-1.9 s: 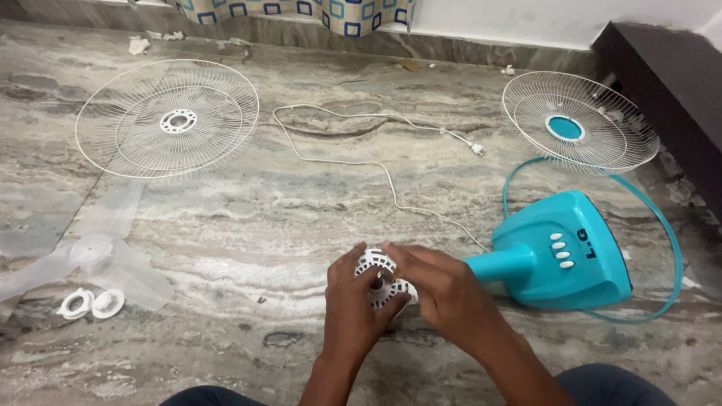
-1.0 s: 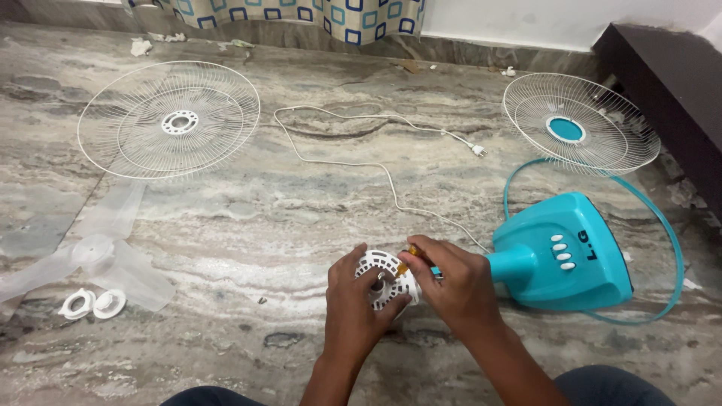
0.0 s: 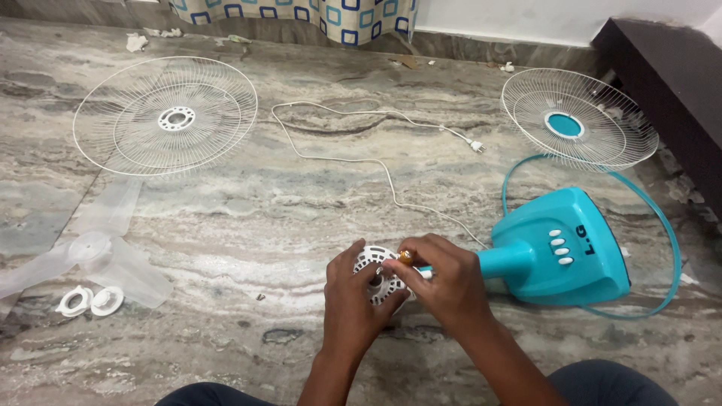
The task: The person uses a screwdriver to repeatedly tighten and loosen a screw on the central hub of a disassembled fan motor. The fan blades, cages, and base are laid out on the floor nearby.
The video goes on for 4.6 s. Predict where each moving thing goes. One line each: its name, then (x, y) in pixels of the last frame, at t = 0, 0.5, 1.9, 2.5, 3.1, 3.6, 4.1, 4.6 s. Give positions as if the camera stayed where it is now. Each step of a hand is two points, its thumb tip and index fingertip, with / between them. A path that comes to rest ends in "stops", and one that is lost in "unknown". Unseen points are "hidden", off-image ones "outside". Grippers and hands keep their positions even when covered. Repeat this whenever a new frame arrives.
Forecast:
yellow-handled screwdriver: (404, 257) (400, 266) (402, 257) (399, 255) (418, 254) (410, 262) (413, 256) (417, 254)
left hand: (403, 296)/(384, 267) (402, 296)/(385, 273) (402, 308)/(383, 265) (403, 314)/(381, 261) (390, 333)/(360, 237) (271, 278)/(268, 274) (260, 294)/(261, 291) (250, 281)/(257, 283)
right hand: (387, 267)/(401, 248) (415, 265)/(394, 246) (410, 264)/(398, 234) (400, 261)/(398, 238) (410, 256)/(415, 241) (403, 267)/(401, 257) (406, 261)/(404, 249) (410, 257)/(408, 246)

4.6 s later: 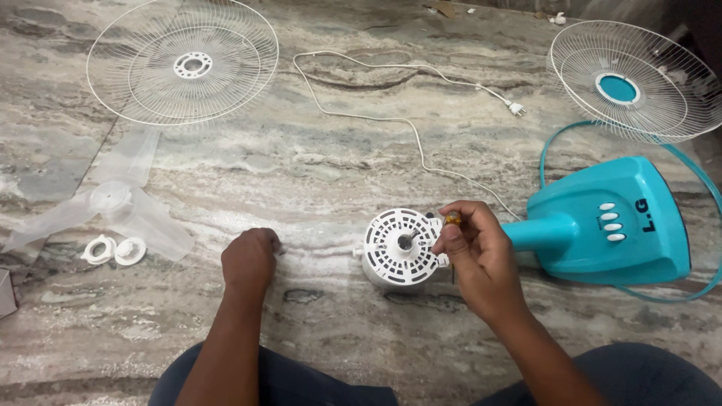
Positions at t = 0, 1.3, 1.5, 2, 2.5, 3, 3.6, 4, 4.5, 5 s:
yellow-handled screwdriver: (452, 223) (443, 262) (443, 262) (451, 256) (443, 263) (432, 269) (427, 275) (439, 264) (438, 269) (432, 275)
small metal screw: (279, 247) (401, 258) (403, 260) (410, 247) (400, 261) (399, 264) (397, 261) (400, 259) (398, 256) (395, 255)
left hand: (269, 244)/(276, 246) (401, 269)/(396, 257) (400, 267)/(396, 262) (379, 256)/(374, 249) (406, 295)/(364, 209) (405, 291)/(365, 208) (406, 293)/(369, 210) (409, 289)/(376, 220) (410, 289)/(365, 211) (408, 289)/(366, 212)
right hand: (445, 226)/(442, 214) (412, 273)/(412, 256) (413, 272)/(412, 258) (419, 259)/(417, 246) (412, 268)/(413, 258) (414, 271)/(412, 261) (419, 275)/(408, 260) (414, 270)/(414, 257) (412, 270)/(413, 257) (418, 274)/(410, 261)

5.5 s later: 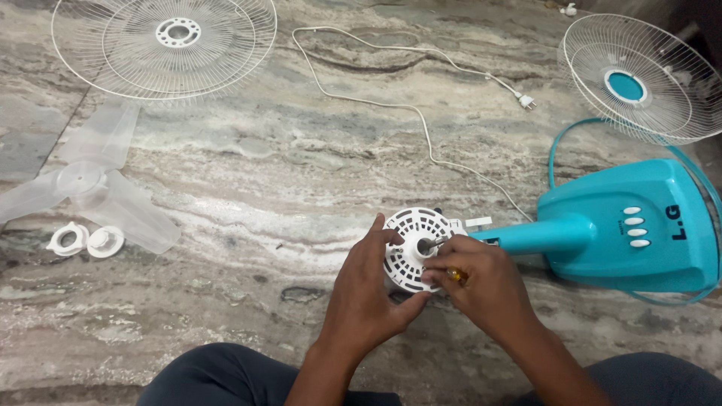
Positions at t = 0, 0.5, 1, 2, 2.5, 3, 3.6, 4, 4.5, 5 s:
yellow-handled screwdriver: (455, 274) (458, 275) (457, 275) (459, 280) (496, 239) (472, 248) (466, 257) (464, 261) (447, 265) (448, 265)
left hand: (425, 298)/(380, 215) (426, 299)/(389, 225) (423, 299)/(397, 237) (424, 301)/(401, 246) (428, 301)/(417, 271) (427, 302)/(419, 274) (428, 302)/(419, 274) (429, 301)/(420, 274) (429, 294)/(421, 269) (428, 295)/(423, 264)
right hand: (427, 277)/(427, 262) (429, 274)/(431, 264) (431, 271)/(432, 263) (430, 283)/(430, 272) (501, 231)/(487, 208) (471, 252)/(467, 231) (462, 264)/(456, 246) (443, 273)/(467, 245) (460, 264)/(447, 234) (462, 271)/(446, 243)

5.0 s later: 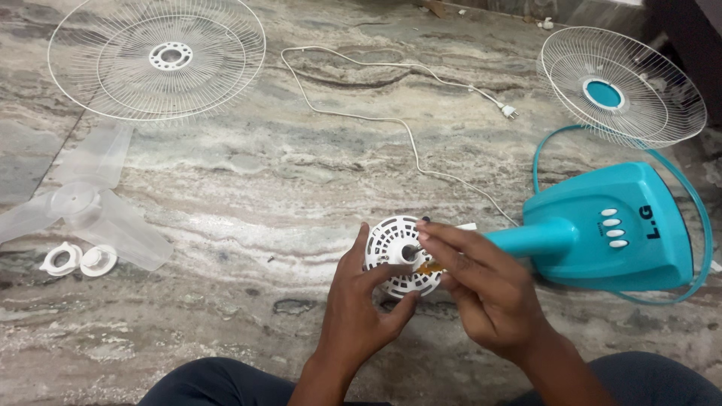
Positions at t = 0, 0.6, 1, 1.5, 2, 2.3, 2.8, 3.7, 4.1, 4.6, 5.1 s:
left hand: (415, 300)/(409, 270) (416, 299)/(410, 271) (418, 292)/(409, 269) (412, 282)/(409, 268) stops
right hand: (444, 275)/(426, 247) (444, 268)/(436, 244) (422, 287)/(454, 264) (451, 271)/(429, 241) (434, 266)/(433, 227) (433, 268)/(441, 231) (429, 272)/(432, 228) (438, 272)/(432, 241) (435, 268)/(447, 242) (440, 264)/(438, 238) (429, 276)/(441, 245)

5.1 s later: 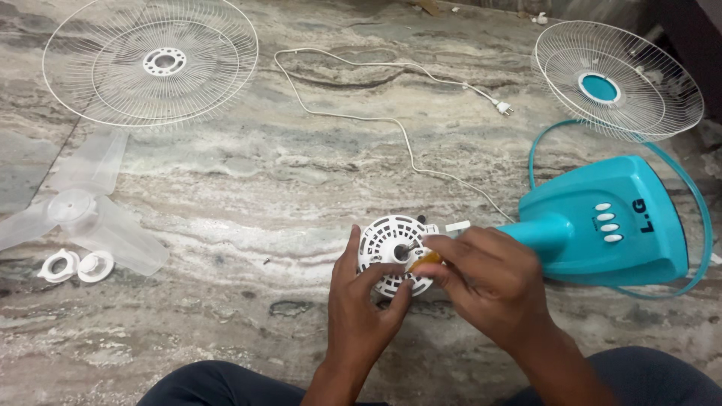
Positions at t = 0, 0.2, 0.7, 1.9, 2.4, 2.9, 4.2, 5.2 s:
left hand: (408, 286)/(400, 270) (408, 285)/(400, 269) (410, 283)/(400, 269) (410, 279)/(402, 268) (411, 283)/(401, 258) (406, 277)/(402, 268) (419, 291)/(376, 244) (421, 300)/(364, 234)
right hand: (421, 274)/(432, 243) (416, 278)/(430, 246) (412, 281)/(424, 250) (409, 282)/(422, 230) (420, 273)/(418, 245) (420, 278)/(414, 243) (435, 269)/(409, 248) (415, 262)/(423, 243)

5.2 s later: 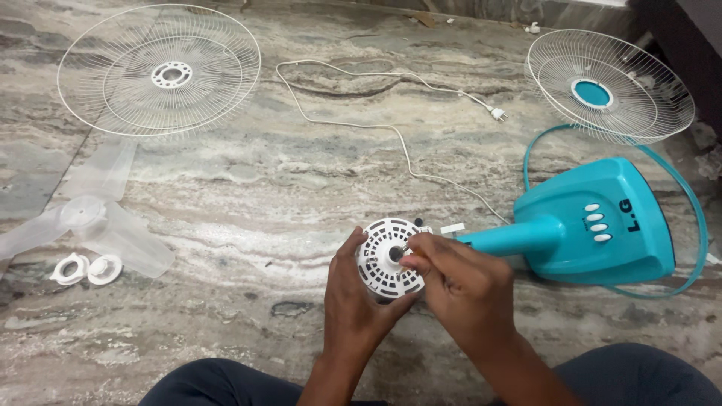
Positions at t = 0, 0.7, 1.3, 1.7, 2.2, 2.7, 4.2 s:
yellow-handled screwdriver: hidden (475, 246) (474, 210) (468, 222) (438, 223) (437, 215) (426, 205)
small metal screw: (269, 264) (270, 261) (271, 259) (294, 228) (396, 208) (383, 211) (381, 217)
left hand: (416, 297)/(360, 232) (332, 259)/(331, 241) (267, 262)/(266, 259) (291, 228)/(290, 220) (388, 223)/(387, 211) (387, 233)/(391, 220) (387, 230)/(379, 212)
right hand: (408, 257)/(415, 239) (490, 204)/(485, 193) (455, 207)/(456, 188) (442, 218)/(442, 203) (407, 223)/(406, 213) (411, 216)/(409, 204) (437, 200)/(444, 179)

